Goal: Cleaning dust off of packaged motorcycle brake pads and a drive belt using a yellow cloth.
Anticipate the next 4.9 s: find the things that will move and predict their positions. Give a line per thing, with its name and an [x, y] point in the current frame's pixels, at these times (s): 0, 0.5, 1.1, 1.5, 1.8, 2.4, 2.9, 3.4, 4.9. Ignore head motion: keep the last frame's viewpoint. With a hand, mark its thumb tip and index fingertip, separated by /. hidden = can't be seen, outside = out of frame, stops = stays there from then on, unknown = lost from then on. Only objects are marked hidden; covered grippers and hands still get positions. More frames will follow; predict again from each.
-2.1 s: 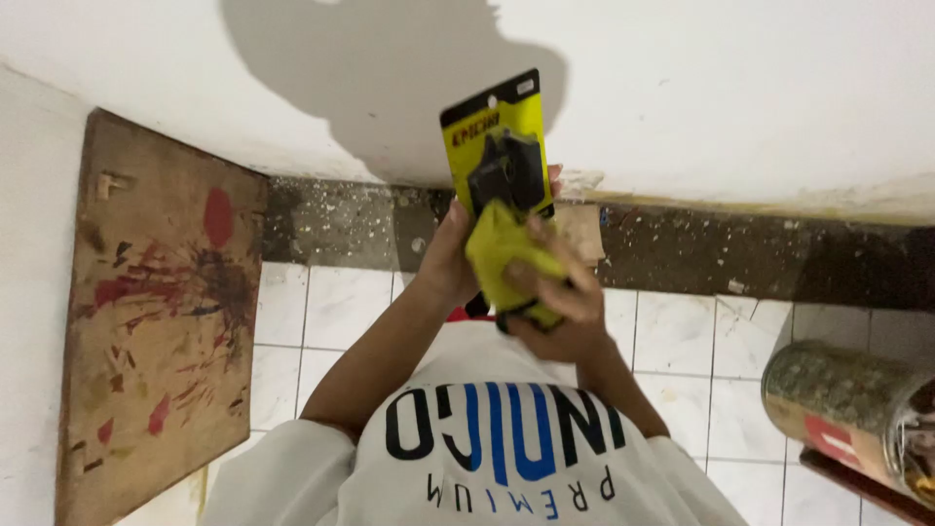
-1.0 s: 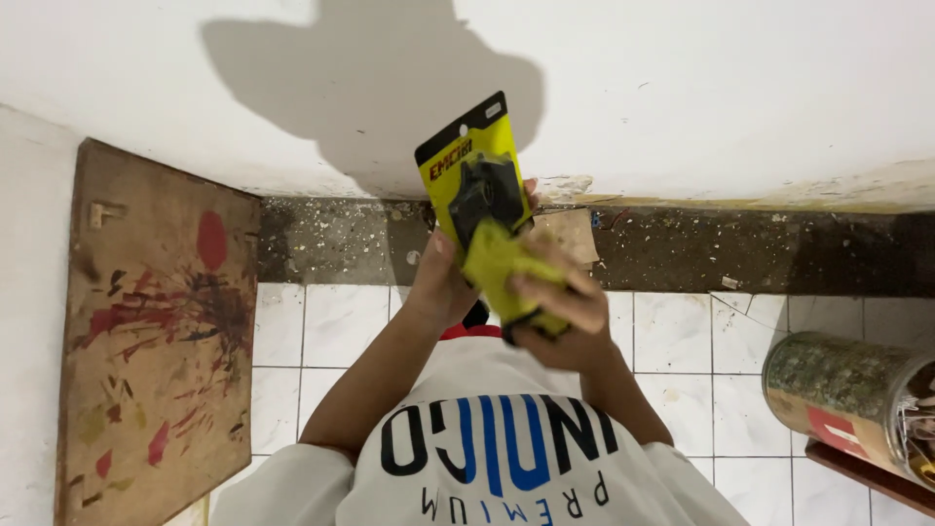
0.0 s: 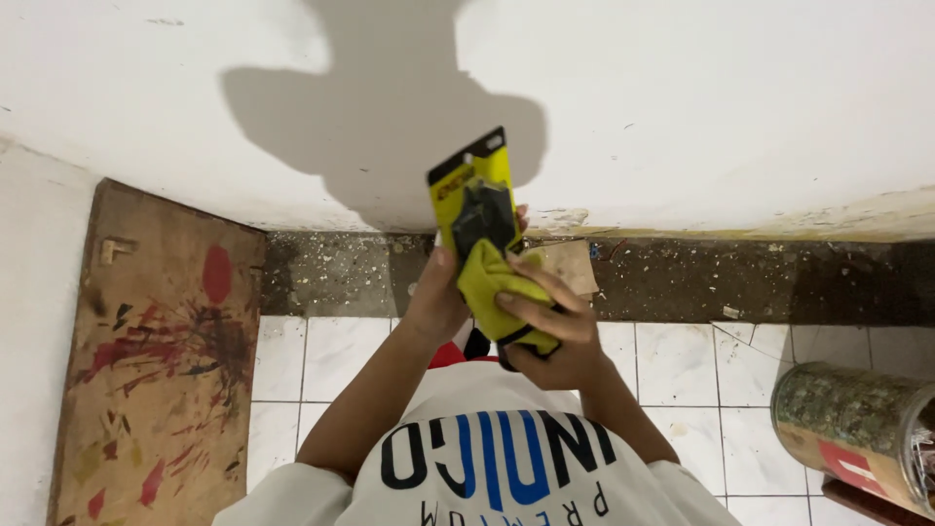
packaged brake pads on yellow and black card: [479, 213] [486, 234] [481, 220] [481, 219] [475, 222] [483, 238] [475, 225] [483, 219] [492, 221]
yellow cloth with black trim: [501, 297] [530, 269] [510, 303] [512, 292] [521, 289] [531, 271] [537, 274] [510, 299] [514, 295]
left hand: [439, 244]/[491, 195] [456, 260]/[492, 223] [446, 263]/[483, 210] [445, 252]/[491, 207] [435, 261]/[486, 209] [462, 275]/[491, 236] [441, 272]/[469, 224] [445, 264]/[485, 204] [434, 252]/[501, 209]
right hand: [502, 331]/[499, 298] [518, 287]/[530, 253] [512, 345]/[504, 308] [516, 329]/[506, 291] [522, 328]/[514, 277] [529, 311]/[534, 262] [533, 319]/[537, 272] [517, 339]/[507, 308] [518, 334]/[508, 307]

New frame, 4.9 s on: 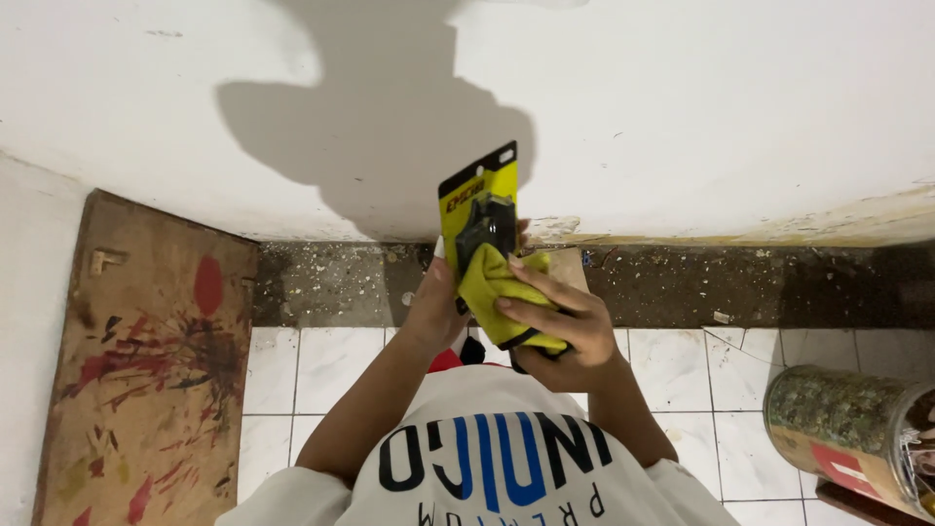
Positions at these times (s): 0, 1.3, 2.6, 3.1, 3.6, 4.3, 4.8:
packaged brake pads on yellow and black card: [482, 224] [485, 223] [497, 237] [496, 259] [489, 258] [481, 260] [474, 247]
yellow cloth with black trim: [505, 297] [513, 277] [527, 273] [548, 254] [549, 267] [539, 255] [529, 277]
left hand: [426, 255]/[491, 212] [470, 283]/[484, 232] [478, 293]/[493, 240] [479, 296]/[490, 228] [465, 297]/[480, 239] [453, 289]/[476, 242] [443, 288]/[467, 239]
right hand: [511, 335]/[501, 308] [516, 333]/[516, 284] [529, 320]/[532, 278] [544, 289]/[549, 244] [546, 314]/[545, 263] [531, 300]/[528, 255] [526, 317]/[521, 271]

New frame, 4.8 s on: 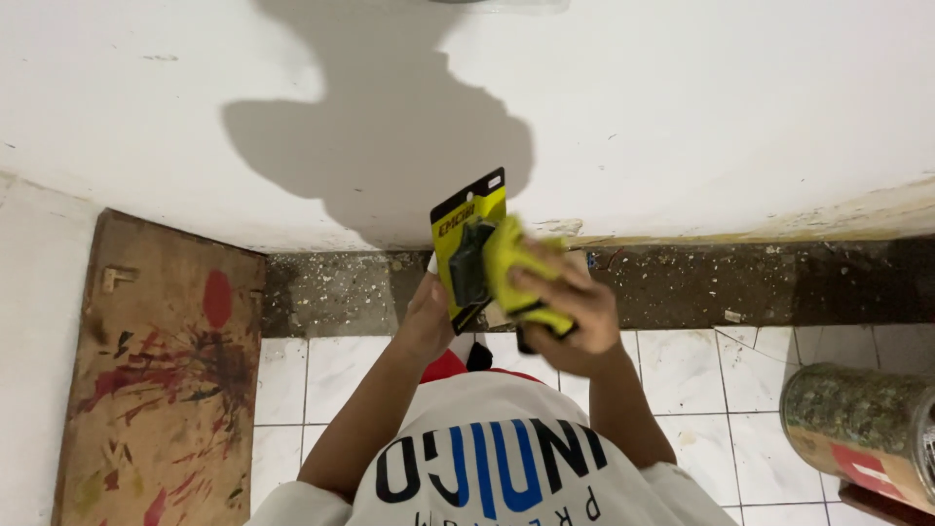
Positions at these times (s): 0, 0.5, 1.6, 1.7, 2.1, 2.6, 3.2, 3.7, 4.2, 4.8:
packaged brake pads on yellow and black card: [467, 250] [478, 234] [466, 250] [456, 232] [459, 233] [475, 255] [455, 236] [475, 229] [479, 251] [464, 237]
yellow cloth with black trim: [520, 278] [505, 298] [528, 267] [502, 298] [510, 294] [529, 272] [500, 287] [491, 296] [513, 258] [453, 323]
left hand: [437, 291]/[460, 242] [454, 289]/[459, 235] [432, 285]/[458, 239] [416, 275]/[452, 231] [419, 265]/[466, 223] [438, 289]/[462, 242] [418, 266]/[461, 223] [435, 263]/[470, 232] [450, 262]/[475, 246] [418, 244]/[489, 248]
right hand: [519, 317]/[511, 272] [507, 341]/[496, 294] [519, 306]/[517, 266] [502, 340]/[496, 301] [517, 330]/[510, 294] [527, 309]/[518, 276] [506, 322]/[498, 283] [498, 339]/[487, 296] [502, 305]/[497, 264] [473, 360]/[456, 331]

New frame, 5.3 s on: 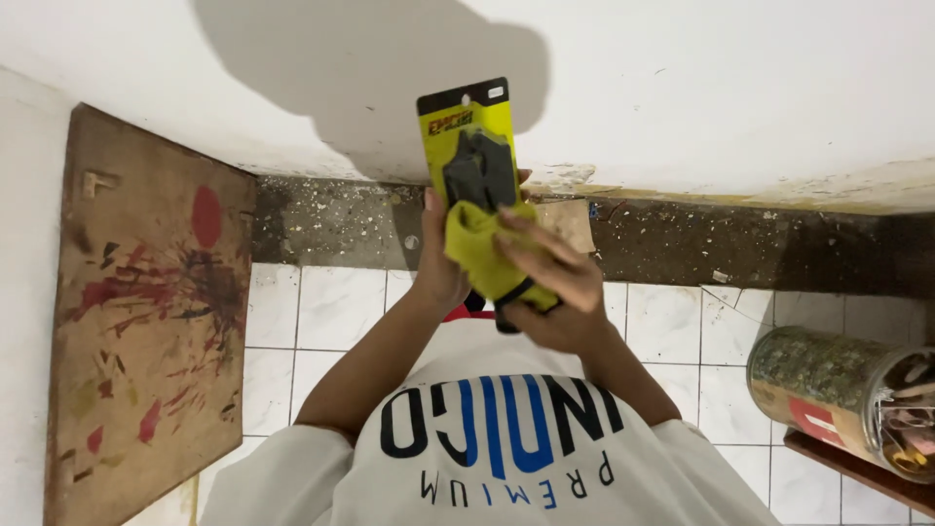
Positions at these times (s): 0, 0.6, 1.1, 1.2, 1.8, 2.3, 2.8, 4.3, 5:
packaged brake pads on yellow and black card: [473, 164] [524, 144] [504, 154] [504, 156] [535, 148] [499, 159] [503, 177] [515, 196] [500, 197]
yellow cloth with black trim: [491, 257] [548, 215] [500, 262] [518, 255] [540, 227] [527, 244] [562, 222] [551, 238] [531, 232]
left hand: [426, 179]/[497, 160] [478, 205]/[519, 189] [447, 172]/[524, 153] [440, 174]/[519, 159] [485, 187]/[523, 182] [454, 173]/[512, 158] [451, 196]/[509, 172] [500, 206]/[490, 148] [515, 257]/[477, 222]
right hand: [503, 288]/[502, 243] [549, 260]/[566, 198] [514, 300]/[518, 244] [520, 284]/[524, 232] [539, 265]/[554, 214] [532, 271]/[535, 221] [564, 258]/[574, 199] [541, 272]/[562, 211] [531, 260]/[530, 225]

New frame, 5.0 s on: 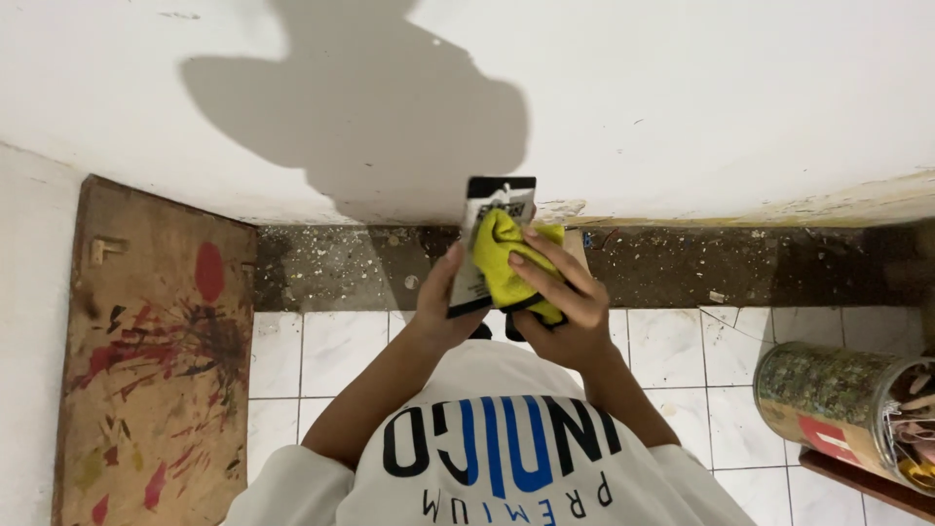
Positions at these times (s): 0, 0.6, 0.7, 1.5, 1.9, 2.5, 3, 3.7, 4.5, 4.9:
packaged brake pads on yellow and black card: [482, 234] [486, 272] [487, 227] [475, 254] [481, 248] [458, 227] [473, 248] [483, 261] [493, 258] [486, 251]
yellow cloth with black trim: [514, 264] [530, 245] [492, 287] [513, 241] [529, 236] [509, 267] [523, 252] [532, 251] [543, 241] [523, 264]
left hand: [501, 289]/[461, 258] [481, 278]/[487, 236] [481, 289]/[459, 244] [480, 266]/[474, 227] [453, 233]/[509, 242] [461, 270]/[449, 248] [450, 273]/[475, 243] [486, 290]/[502, 229] [489, 297]/[499, 234] [487, 282]/[510, 232]
right hand: [516, 291]/[512, 258] [526, 286]/[523, 244] [509, 317]/[497, 282] [507, 295]/[513, 247] [529, 273]/[536, 225] [506, 296]/[504, 260] [514, 285]/[524, 242] [516, 293]/[524, 248] [528, 279]/[533, 236] [522, 303]/[523, 255]

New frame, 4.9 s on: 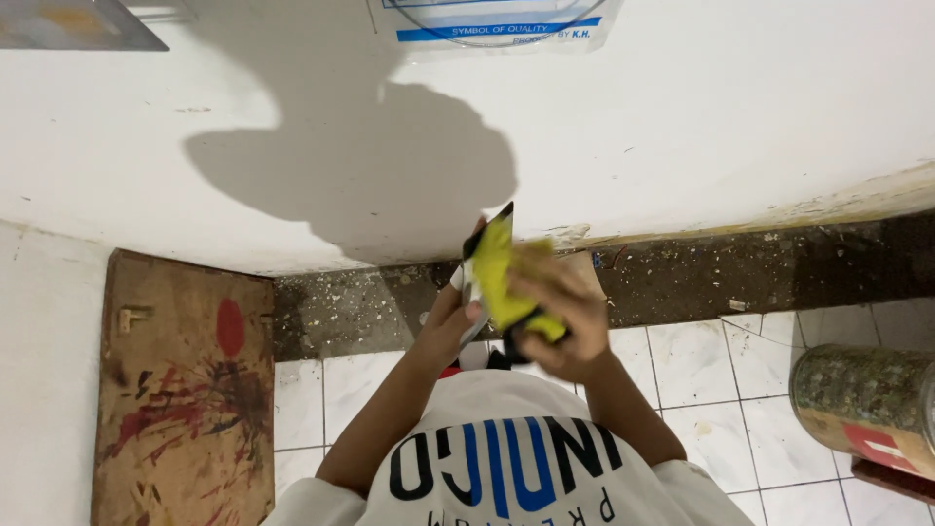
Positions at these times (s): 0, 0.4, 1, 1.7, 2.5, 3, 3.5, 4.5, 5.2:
packaged brake pads on yellow and black card: [476, 270] [458, 267] [464, 254] [446, 238] [464, 264] [469, 247] [475, 282] [507, 229] [461, 257]
yellow cloth with black trim: [510, 279] [499, 277] [478, 333] [473, 336] [527, 262] [472, 309] [524, 250] [499, 286] [493, 290]
left hand: [480, 300]/[497, 250] [452, 287]/[461, 264] [429, 279]/[488, 214] [391, 240]/[459, 180] [443, 288]/[461, 250] [417, 278]/[470, 241] [425, 280]/[504, 270] [479, 310]/[488, 252] [450, 290]/[486, 268]
right hand: [514, 317]/[509, 271] [508, 319]/[508, 274] [496, 361]/[489, 317] [489, 365]/[468, 341] [509, 316]/[518, 274] [474, 348]/[477, 311] [504, 303]/[509, 268] [511, 327]/[503, 279] [499, 330]/[502, 279]

